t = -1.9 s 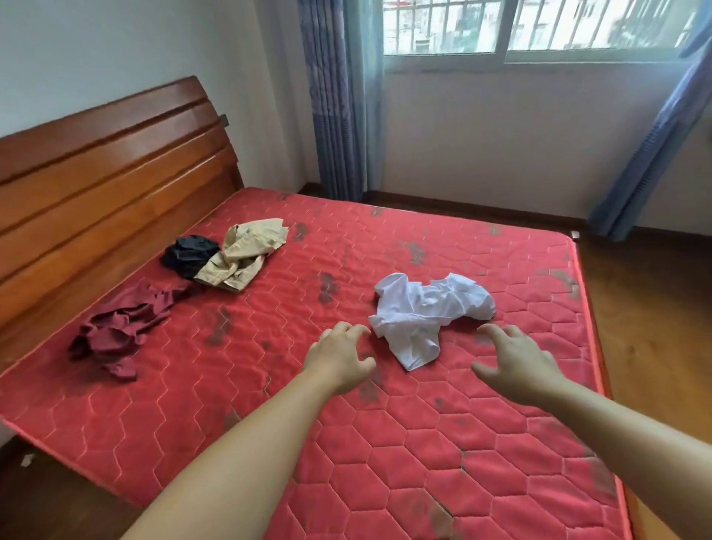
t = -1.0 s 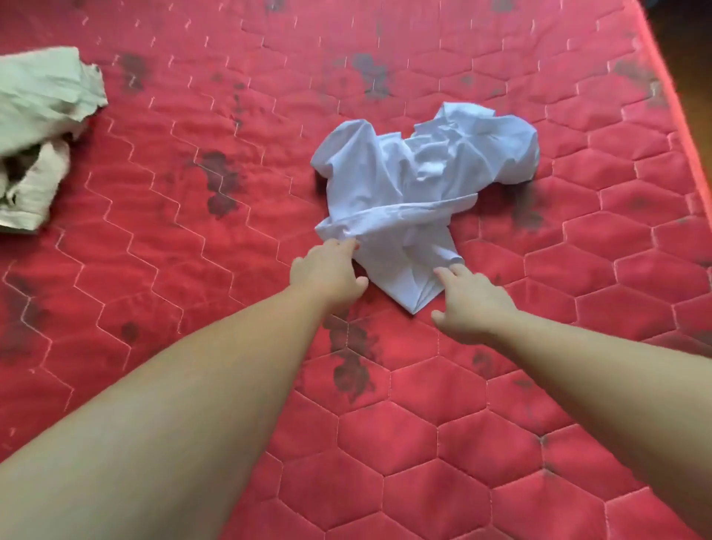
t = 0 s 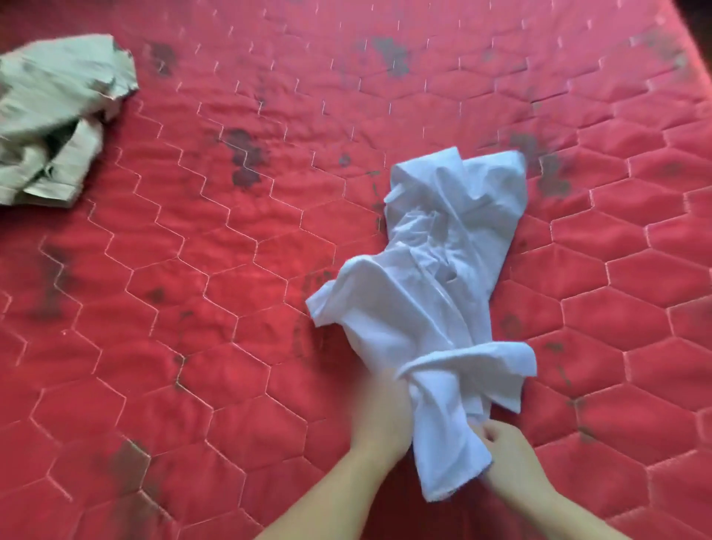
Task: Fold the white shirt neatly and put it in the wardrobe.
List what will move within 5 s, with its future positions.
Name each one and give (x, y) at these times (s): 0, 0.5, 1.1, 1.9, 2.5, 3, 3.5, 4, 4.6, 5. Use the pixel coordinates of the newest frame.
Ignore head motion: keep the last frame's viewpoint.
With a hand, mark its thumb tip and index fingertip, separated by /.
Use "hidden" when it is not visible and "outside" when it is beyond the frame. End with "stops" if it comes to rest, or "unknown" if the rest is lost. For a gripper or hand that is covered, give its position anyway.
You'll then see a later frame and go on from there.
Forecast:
white long-sleeved shirt: (432, 301) (549, 281) hidden hidden hidden hidden hidden hidden hidden hidden

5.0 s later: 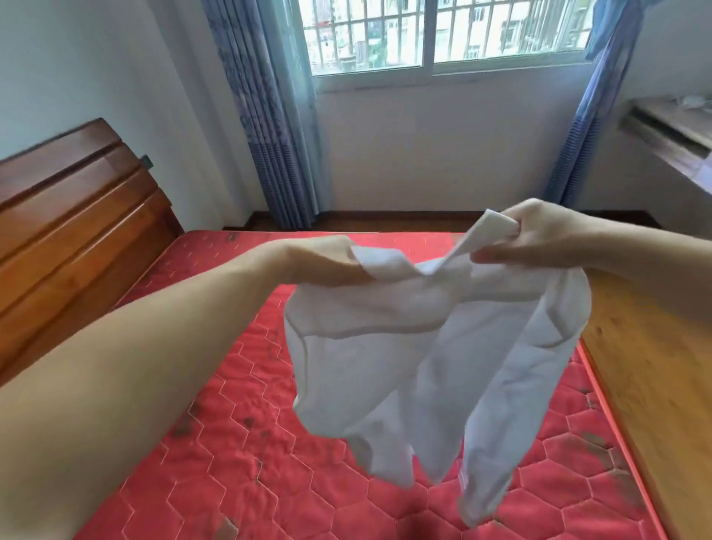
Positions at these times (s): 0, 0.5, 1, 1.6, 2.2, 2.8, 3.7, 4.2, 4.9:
white long-sleeved shirt: (434, 351) (414, 346) (411, 295) (407, 309) (407, 431) (407, 429) (416, 407) (415, 400) (409, 396)
left hand: (380, 283)/(359, 287) (315, 264)/(327, 274) (315, 203)/(328, 206) (335, 336)/(356, 327) outside/(363, 506) (404, 453)/(400, 424) (403, 401)/(393, 382) stops
right hand: (468, 258)/(484, 257) (498, 284)/(502, 277) (484, 199)/(474, 198) (470, 341)/(448, 329) outside/(446, 529) (421, 449)/(427, 426) (462, 377)/(474, 364) (430, 350)/(431, 336) (407, 346)/(411, 332)

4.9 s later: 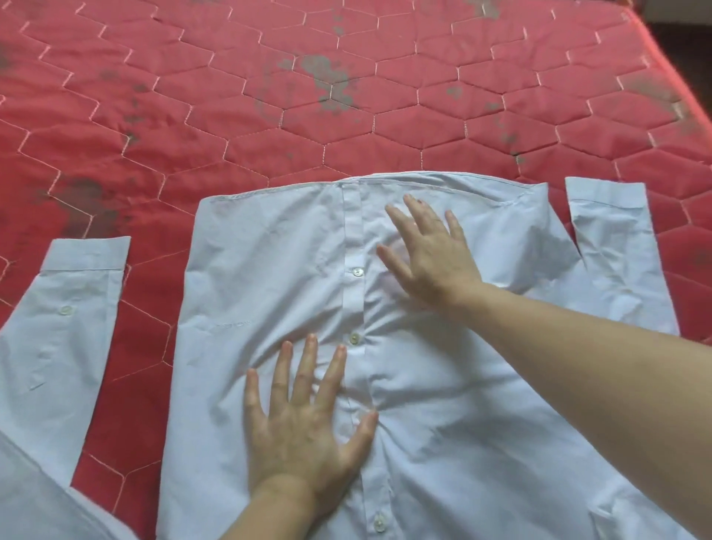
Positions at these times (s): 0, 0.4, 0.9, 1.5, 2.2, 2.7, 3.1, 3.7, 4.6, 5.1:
white long-sleeved shirt: (384, 384) (409, 436) (442, 513) outside outside outside outside outside outside outside
left hand: (366, 415)/(336, 355) (373, 407)/(337, 338) outside outside outside outside outside outside outside outside
right hand: (381, 248)/(390, 210) (662, 367)/(694, 368) outside outside outside outside outside outside outside outside

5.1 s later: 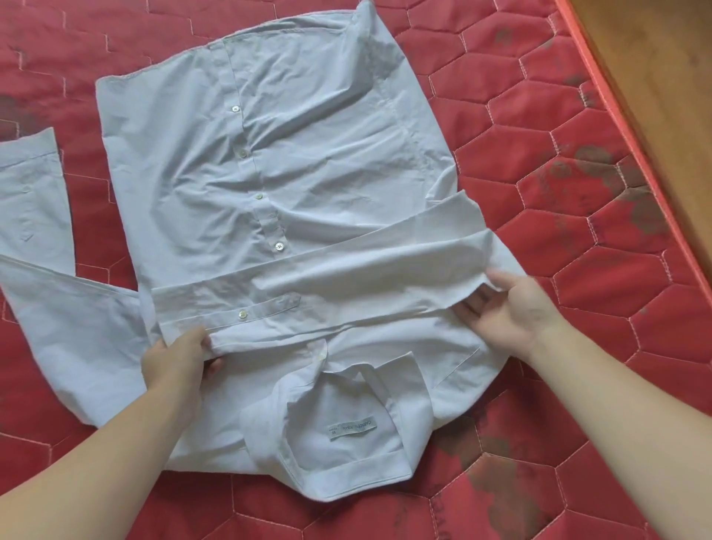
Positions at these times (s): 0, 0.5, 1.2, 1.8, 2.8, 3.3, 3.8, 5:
white long-sleeved shirt: (287, 251) (288, 248) (328, 208) (306, 234) (215, 265) (180, 267) (194, 272) (295, 256)
left hand: (207, 337)/(203, 327) (232, 318)/(181, 262) (463, 179)/(459, 189) (419, 270)/(416, 232) (48, 326)/(58, 331) outside outside (239, 389)/(261, 339)
right hand: (476, 273)/(461, 263) (463, 306)/(473, 339) (516, 274)/(527, 302) (426, 284)/(428, 240) (184, 362)/(189, 322) (181, 360)/(184, 317) (183, 360)/(188, 318) (354, 260)/(353, 279)

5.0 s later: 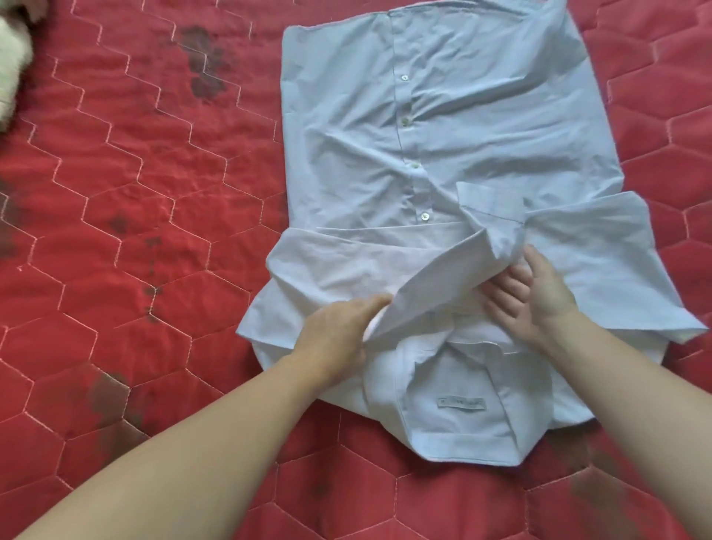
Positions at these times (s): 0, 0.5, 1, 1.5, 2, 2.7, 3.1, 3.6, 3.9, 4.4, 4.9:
white long-sleeved shirt: (451, 228) (454, 230) (453, 230) (453, 229) (451, 229) (454, 230) (458, 229) (461, 235) (468, 213) (469, 227) (453, 224)
left hand: (364, 336)/(393, 297) (425, 344)/(447, 309) (450, 355)/(454, 307) (446, 323)/(434, 290) (424, 323)/(421, 275) (409, 324)/(399, 271) (424, 346)/(436, 303) (410, 452)/(440, 398) (400, 334)/(396, 338) (402, 339)/(387, 352) (377, 287)/(375, 280)
right hand: (510, 245)/(500, 263) (470, 268)/(483, 244) (544, 250)/(539, 258) (622, 270)/(621, 255) (641, 269)/(647, 264) (590, 265)/(599, 223) (506, 350)/(502, 302) (528, 429)/(483, 393) (526, 338)/(520, 302) (549, 341)/(562, 354) (555, 280)/(536, 277)

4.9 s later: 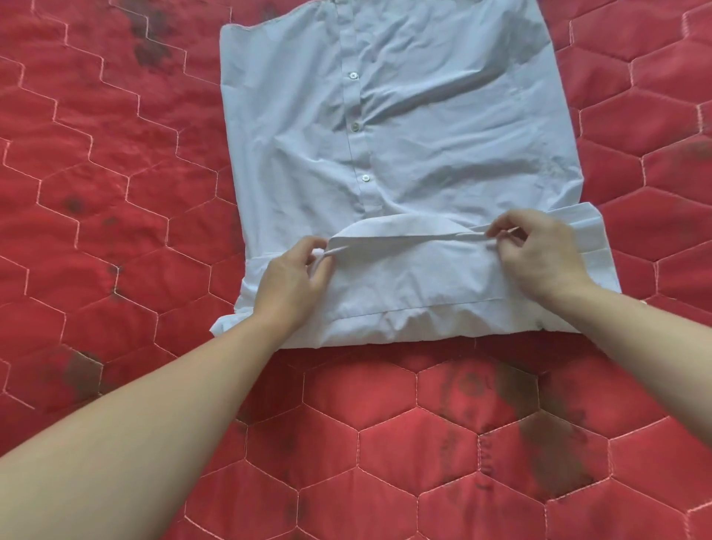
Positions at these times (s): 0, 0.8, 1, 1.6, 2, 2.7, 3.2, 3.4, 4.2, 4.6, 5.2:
white long-sleeved shirt: (403, 184) (401, 183) (401, 180) (366, 182) (350, 185) (375, 194) (391, 190) (397, 179) (406, 183) (401, 184) (393, 184)
left hand: (330, 252)/(330, 246) (296, 285)/(293, 297) (302, 300)/(300, 294) (233, 321)/(228, 304) (260, 311)/(254, 325) (268, 294)/(279, 269) (303, 262)/(309, 239) (380, 295)/(400, 246) (511, 288)/(493, 289) (486, 251)/(475, 266) (438, 269)/(433, 231)
right hand: (506, 235)/(487, 233) (452, 219)/(463, 213) (372, 298)/(356, 269) (301, 278)/(325, 291) (302, 269)/(333, 287) (351, 312)/(346, 278) (478, 278)/(473, 266) (491, 292)/(498, 256) (585, 300)/(579, 305) (560, 295)/(560, 314) (516, 309)/(514, 285)

